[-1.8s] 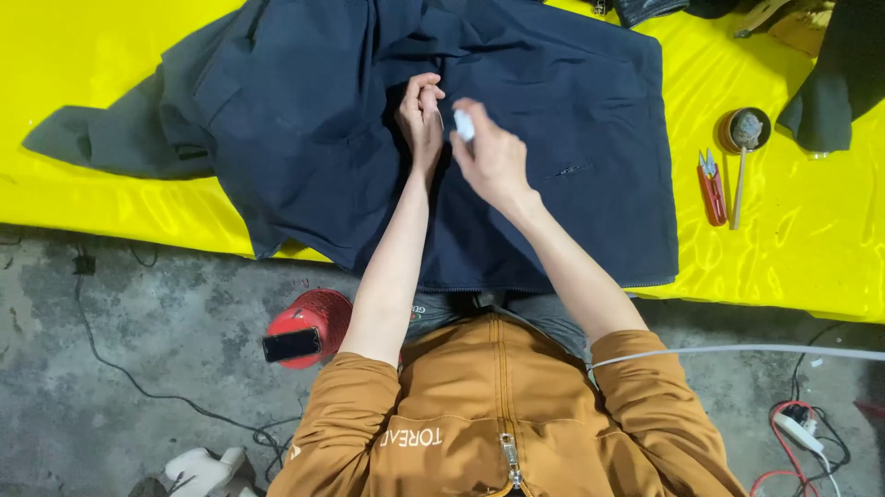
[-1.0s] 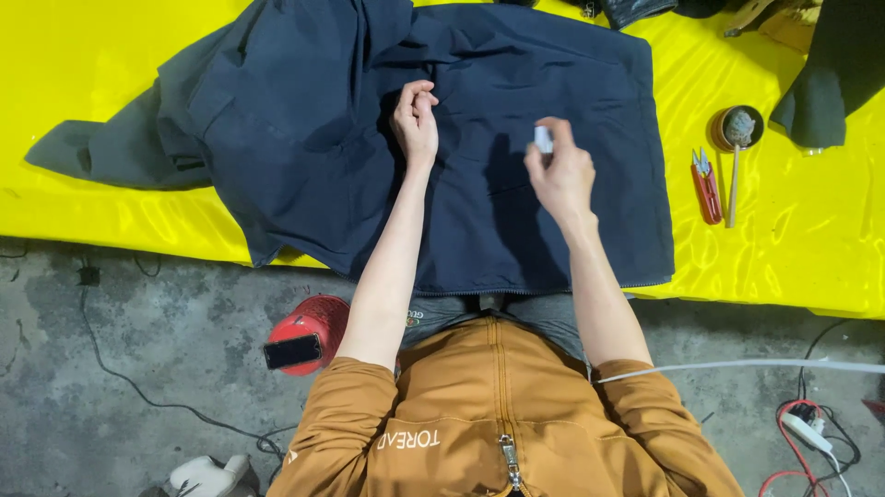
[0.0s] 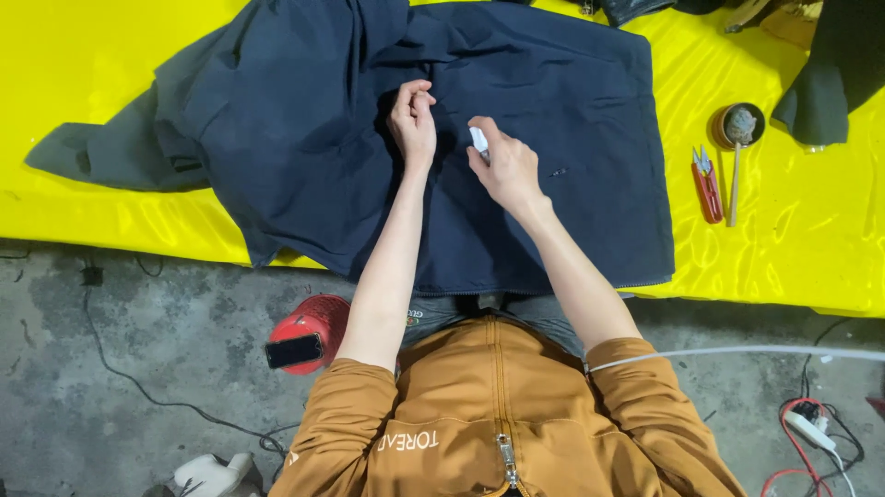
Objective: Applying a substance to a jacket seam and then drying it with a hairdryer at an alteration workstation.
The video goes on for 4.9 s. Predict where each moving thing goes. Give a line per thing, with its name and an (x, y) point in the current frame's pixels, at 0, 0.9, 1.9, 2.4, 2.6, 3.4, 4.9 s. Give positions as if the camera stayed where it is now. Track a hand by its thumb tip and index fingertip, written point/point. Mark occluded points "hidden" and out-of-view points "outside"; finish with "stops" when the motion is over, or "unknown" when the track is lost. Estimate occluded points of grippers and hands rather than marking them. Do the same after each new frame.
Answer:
small clear spray bottle with white nozzle: (481, 145) (537, 140) (536, 132) (542, 125) (478, 140) (837, 145) (823, 176)
wooden stick with gray cloth pad: (736, 166) (736, 166) (736, 166) (736, 166) (736, 166) (736, 166) (758, 164)
right hand: (473, 148)/(473, 125) (528, 142)/(533, 121) (526, 128)/(535, 111) (532, 122)/(541, 99) (470, 142)/(472, 121) (830, 132)/(853, 130) (771, 184)/(759, 183)

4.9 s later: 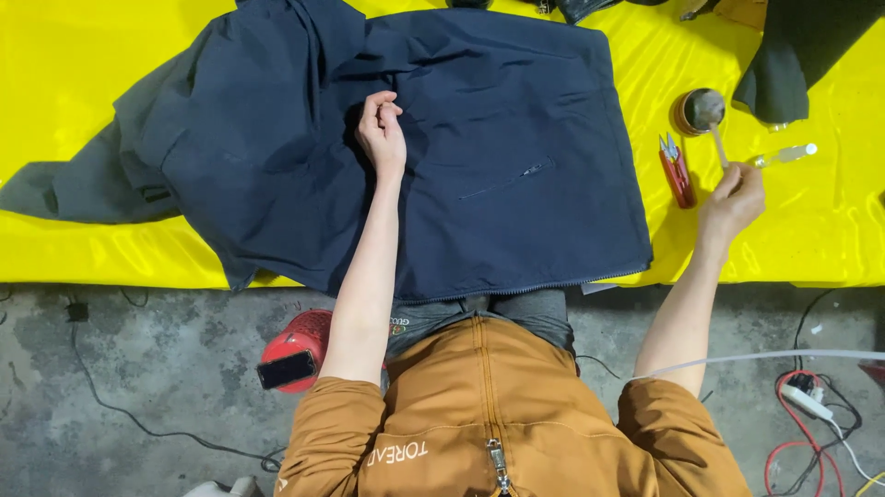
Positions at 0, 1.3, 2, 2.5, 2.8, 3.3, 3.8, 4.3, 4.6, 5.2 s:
wooden stick with gray cloth pad: (720, 149) (726, 143) (576, 143) (536, 176) (521, 172) (503, 166) (494, 158) (446, 174) (500, 162) (522, 158)
right hand: (739, 165)/(729, 166) (735, 157)/(736, 154) (593, 161)/(586, 158) (558, 184)/(552, 180) (543, 181)/(538, 178) (522, 184)/(518, 178) (514, 172)/(511, 168) (463, 186)/(463, 181) (515, 179)/(517, 180) (535, 178)/(539, 177)

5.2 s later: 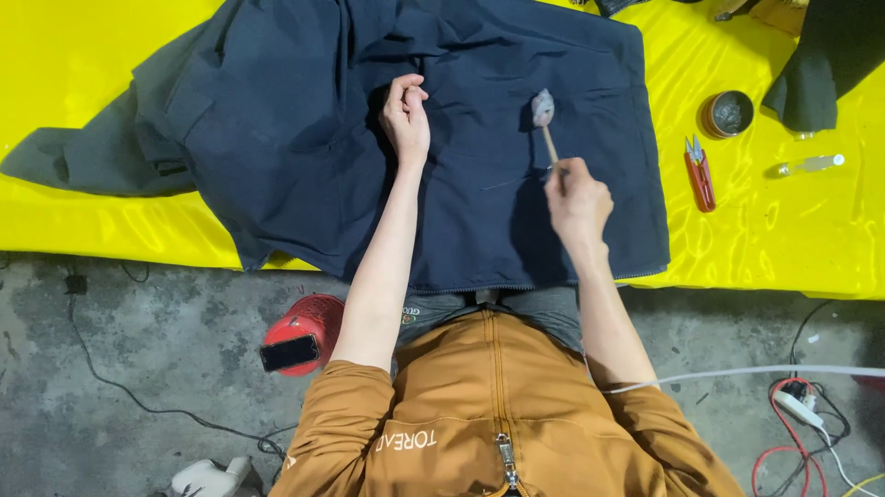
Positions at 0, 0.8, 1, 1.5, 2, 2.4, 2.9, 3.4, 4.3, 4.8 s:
wooden stick with gray cloth pad: (553, 149) (480, 179) (551, 173) (552, 170) (506, 165) (488, 160) (501, 161) (561, 150) (536, 153) (510, 163)
right hand: (556, 172)/(560, 171) (489, 203)/(491, 184) (550, 194)/(556, 181) (554, 196)/(560, 178) (512, 194)/(514, 175) (497, 187)/(499, 170) (513, 181)/(508, 163) (567, 173)/(568, 159) (544, 178)/(544, 162) (523, 181)/(518, 165)

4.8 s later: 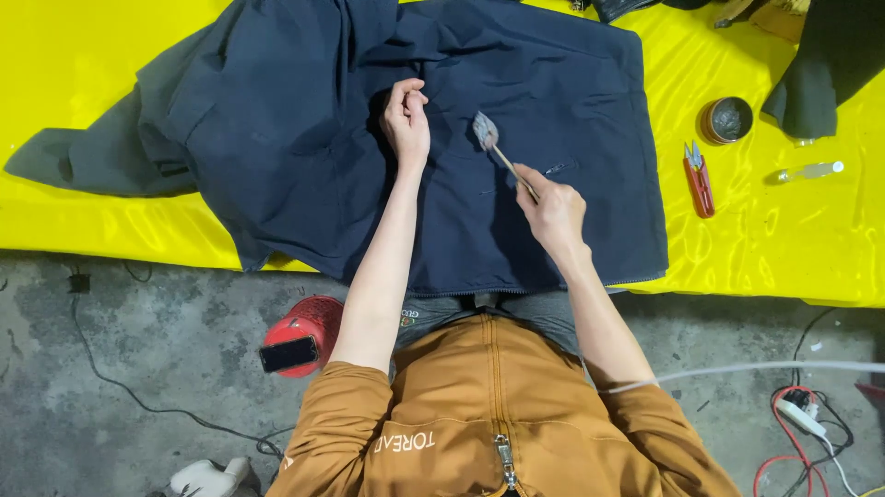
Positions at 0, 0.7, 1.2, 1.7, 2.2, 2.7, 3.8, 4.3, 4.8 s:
wooden stick with gray cloth pad: (510, 166) (466, 167) (474, 176) (494, 179) (507, 169) (496, 163) (514, 165) (537, 171) (546, 178)
right hand: (523, 183)/(518, 168) (476, 183)/(469, 165) (486, 192)/(479, 176) (506, 197)/(499, 180) (518, 192)/(512, 173) (503, 186)/(499, 170) (520, 190)/(521, 175) (540, 195)/(542, 181) (550, 205)/(551, 186)

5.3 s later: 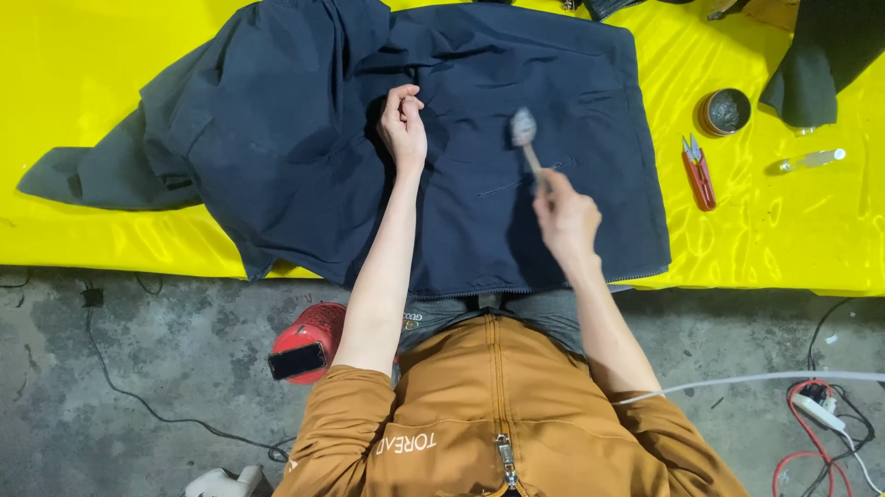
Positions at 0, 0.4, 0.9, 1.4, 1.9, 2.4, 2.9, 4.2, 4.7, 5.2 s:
wooden stick with gray cloth pad: (536, 167) (540, 158) (517, 146) (492, 166) (480, 168) (473, 167) (522, 163) (495, 176) (488, 175) (461, 171)
right hand: (541, 192)/(542, 175) (546, 181)/(547, 165) (519, 177)/(522, 157) (506, 182)/(501, 171) (495, 189)/(485, 167) (486, 183)/(472, 164) (532, 188)/(525, 164) (506, 203)/(497, 172) (497, 203)/(488, 174) (474, 196)/(465, 172)

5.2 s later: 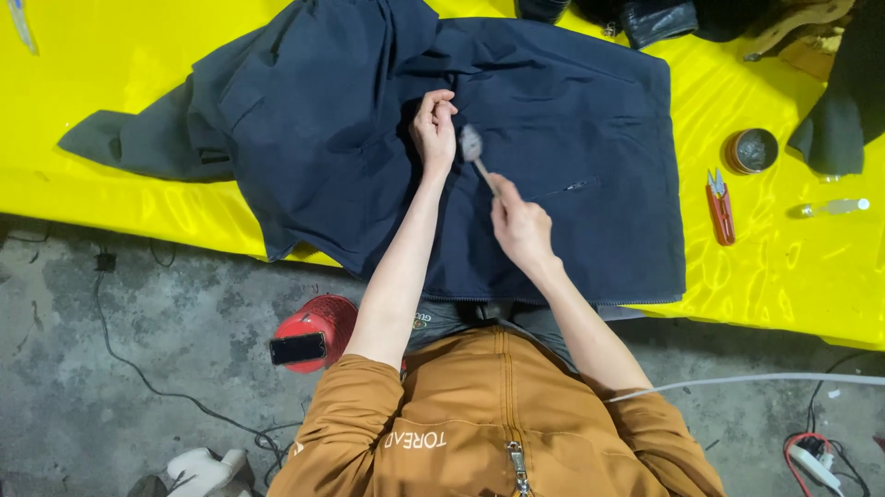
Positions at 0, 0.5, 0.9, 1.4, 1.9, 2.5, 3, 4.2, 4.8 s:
wooden stick with gray cloth pad: (488, 178) (572, 174) (529, 182) (513, 196) (517, 177) (579, 175) (586, 190) (782, 186) (760, 188)
right hand: (498, 204)/(492, 179) (574, 198)/(577, 174) (537, 211)/(535, 178) (519, 223)/(513, 192) (517, 205)/(517, 174) (580, 204)/(581, 178) (587, 219)/(585, 192) (773, 196)/(785, 177) (758, 200)/(762, 184)

